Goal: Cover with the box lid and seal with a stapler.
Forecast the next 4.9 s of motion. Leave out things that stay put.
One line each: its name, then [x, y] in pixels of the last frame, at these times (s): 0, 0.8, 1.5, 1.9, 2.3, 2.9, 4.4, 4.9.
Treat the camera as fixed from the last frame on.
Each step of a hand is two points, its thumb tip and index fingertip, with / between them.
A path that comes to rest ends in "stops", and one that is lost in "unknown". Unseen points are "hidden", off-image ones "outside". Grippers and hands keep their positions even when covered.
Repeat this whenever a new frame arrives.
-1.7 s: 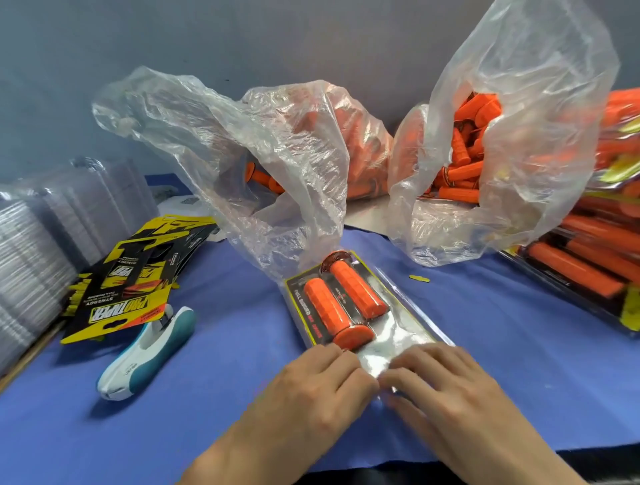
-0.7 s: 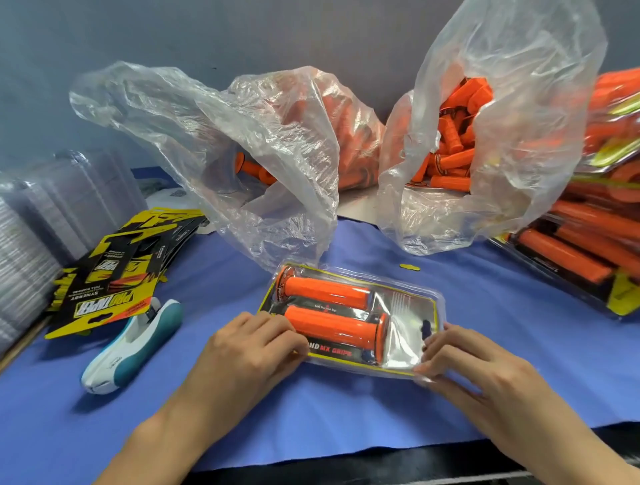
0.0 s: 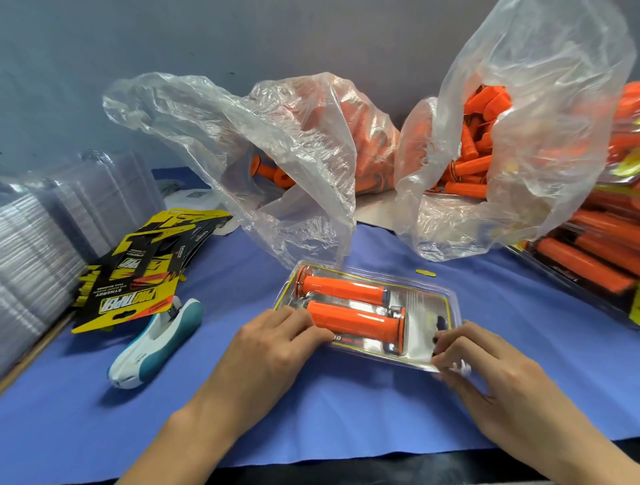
clear blister pack of orange grips: [368, 316] [349, 309] [345, 307] [343, 307] [345, 307] [350, 309] [355, 313] [358, 308]
teal and white stapler: [155, 343] [155, 343] [221, 350] [304, 403] [294, 370] [301, 381] [302, 390] [181, 319]
left hand: [308, 343]/[325, 340] [243, 301]/[231, 290] [241, 321]/[257, 341] [335, 346]/[351, 413] [315, 316]/[328, 359] [320, 330]/[334, 374] [326, 329]/[341, 366] [216, 314]/[173, 323]
right hand: [438, 364]/[441, 370] [403, 345]/[403, 351] [393, 346]/[390, 347] [392, 346]/[388, 346] [396, 349]/[391, 350] [369, 347]/[356, 338] [331, 345]/[319, 323] [345, 345]/[337, 342]

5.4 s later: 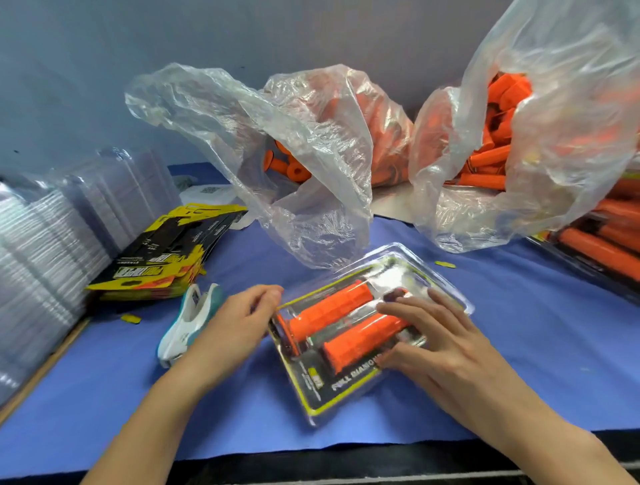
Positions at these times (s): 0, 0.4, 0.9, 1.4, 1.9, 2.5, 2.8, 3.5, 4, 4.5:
clear blister pack of orange grips: [360, 325] [403, 332] [408, 316] [391, 287] [405, 298] stops
teal and white stapler: [187, 324] [187, 324] [187, 324] [187, 324] [187, 324] [207, 310] [252, 351] [308, 343] [319, 341] [318, 342]
left hand: [279, 291]/[289, 296] [371, 371]/[380, 380] [365, 330]/[378, 344] [330, 298]/[339, 306] [316, 305]/[326, 314] [228, 308]/[189, 301] [280, 307]/[282, 335] [329, 299]/[343, 327] [337, 295]/[354, 327] [337, 296]/[352, 329]
right hand: [395, 351]/[385, 357] [465, 312]/[432, 302] [415, 390]/[402, 380] [466, 336]/[457, 314] [374, 328]/[363, 321] [368, 331]/[342, 313] [368, 326]/[343, 309] [364, 327]/[345, 314] [362, 327]/[347, 317] [359, 322]/[363, 327]

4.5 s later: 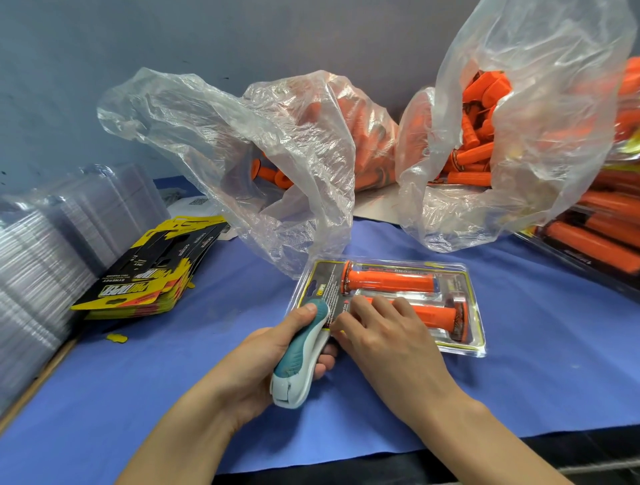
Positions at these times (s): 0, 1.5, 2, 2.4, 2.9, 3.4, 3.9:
clear blister pack of orange grips: [388, 305] [411, 301] [411, 300] [408, 304] [401, 300] [409, 290] [373, 297]
teal and white stapler: [301, 353] [203, 320] [185, 331] stops
left hand: [321, 305]/[339, 337] [234, 317]/[199, 305] [256, 298]/[248, 267] [314, 324]/[322, 296] [313, 307]/[317, 296] [321, 281]/[300, 245] [321, 260]/[333, 266]
right hand: [347, 328]/[350, 334] [353, 331]/[342, 327] [366, 315]/[356, 320] [349, 306]/[348, 318] [355, 307]/[347, 310] [355, 272]/[357, 281] [406, 207]/[393, 215]

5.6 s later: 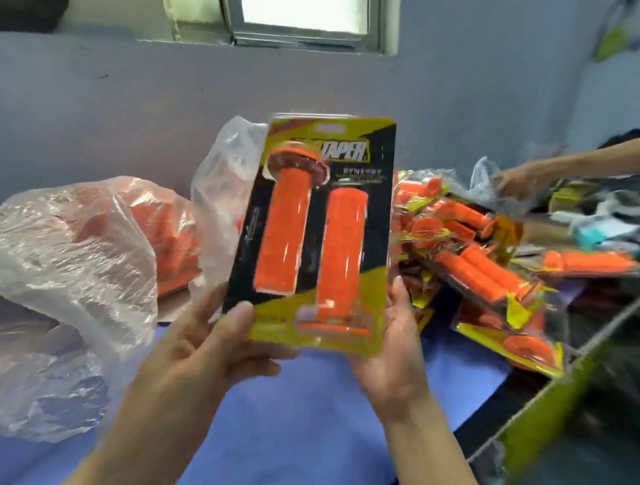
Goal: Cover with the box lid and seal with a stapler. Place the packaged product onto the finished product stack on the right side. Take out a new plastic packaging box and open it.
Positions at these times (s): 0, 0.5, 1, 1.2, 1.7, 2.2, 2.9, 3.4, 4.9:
clear blister pack of orange grips: [315, 235] [341, 216] [365, 199] stops
right hand: [390, 278]/[349, 272] [375, 274]/[360, 274] [335, 292]/[319, 296] [268, 323]/[253, 326] [101, 423]/[83, 434] [50, 472]/[44, 471] outside outside outside

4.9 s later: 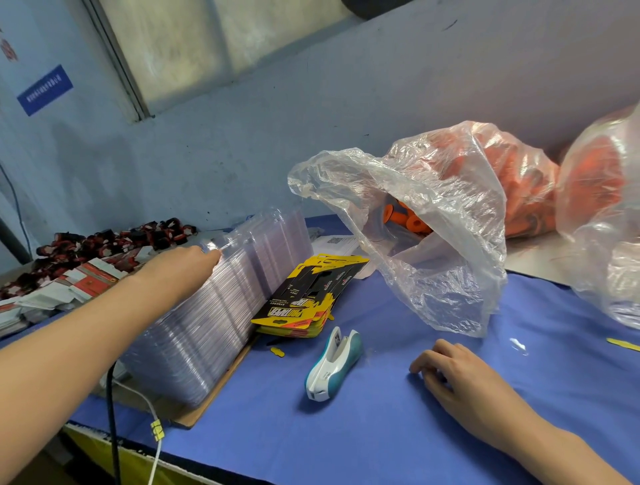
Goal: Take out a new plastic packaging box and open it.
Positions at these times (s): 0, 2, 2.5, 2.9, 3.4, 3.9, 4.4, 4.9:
empty clear plastic clamshell box: [215, 255] [550, 380] [518, 377] [511, 379] [558, 398] [567, 403] [563, 402] [574, 404]
left hand: [187, 264]/[209, 253] [452, 335]/[483, 343] [440, 331]/[460, 337] [419, 325]/[429, 324] [513, 391]/[502, 366] [477, 387]/[477, 362] [451, 383]/[460, 358] [452, 378]/[458, 347]

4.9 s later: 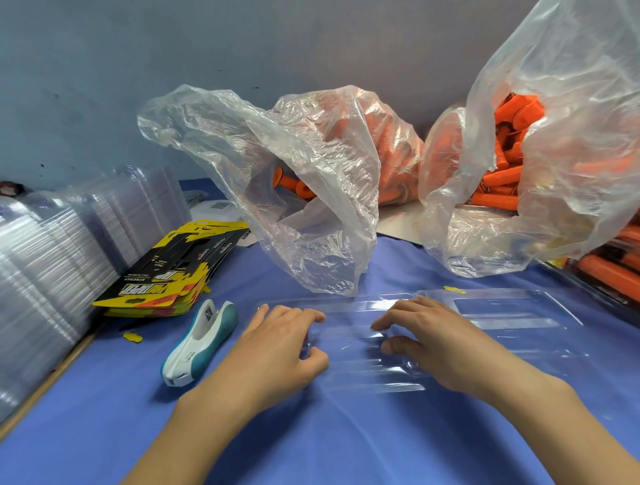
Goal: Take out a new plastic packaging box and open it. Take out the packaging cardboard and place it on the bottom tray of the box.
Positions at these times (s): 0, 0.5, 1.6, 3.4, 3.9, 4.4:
black and yellow cardboard insert: [173, 265] [173, 265] [173, 262] outside [17, 233] [66, 224]
left hand: [321, 338]/[329, 307] [317, 319]/[320, 299] [172, 287]/[160, 293] outside unknown
right hand: [378, 338]/[366, 324] [380, 340]/[369, 324] [376, 315]/[360, 308] [190, 285]/[183, 282] [184, 274]/[176, 263] [206, 204]/[193, 219]

